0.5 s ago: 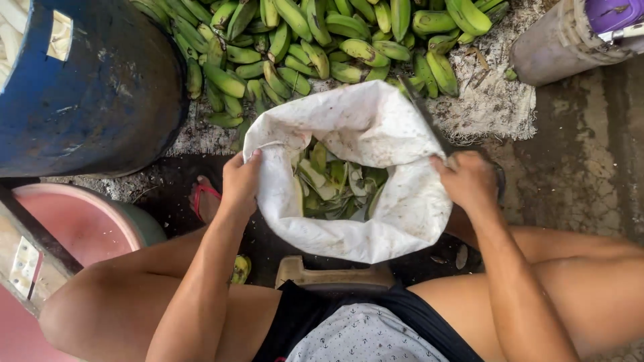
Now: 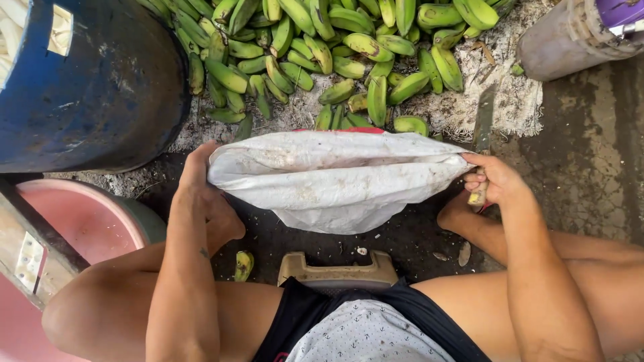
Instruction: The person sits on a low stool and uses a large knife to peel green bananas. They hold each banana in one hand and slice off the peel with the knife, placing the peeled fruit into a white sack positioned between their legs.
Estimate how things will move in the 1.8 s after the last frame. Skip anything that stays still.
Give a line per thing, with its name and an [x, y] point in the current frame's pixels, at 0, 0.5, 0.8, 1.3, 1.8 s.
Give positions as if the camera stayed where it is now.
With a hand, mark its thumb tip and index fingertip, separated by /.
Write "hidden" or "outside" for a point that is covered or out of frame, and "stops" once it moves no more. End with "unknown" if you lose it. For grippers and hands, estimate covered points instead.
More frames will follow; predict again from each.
white woven sack: [337, 179] [343, 176] [352, 162] [340, 167] [340, 167]
large knife: [483, 141] [433, 133] [402, 128] [399, 191] [418, 160]
left hand: [221, 144]/[231, 148] [350, 228]/[350, 193] [343, 247]/[352, 248] [309, 174]/[300, 131] [323, 214]/[316, 191]
right hand: [461, 161]/[465, 164] [460, 180]/[455, 195] [396, 140]/[412, 158] [388, 199]/[413, 206] [398, 167]/[425, 185]

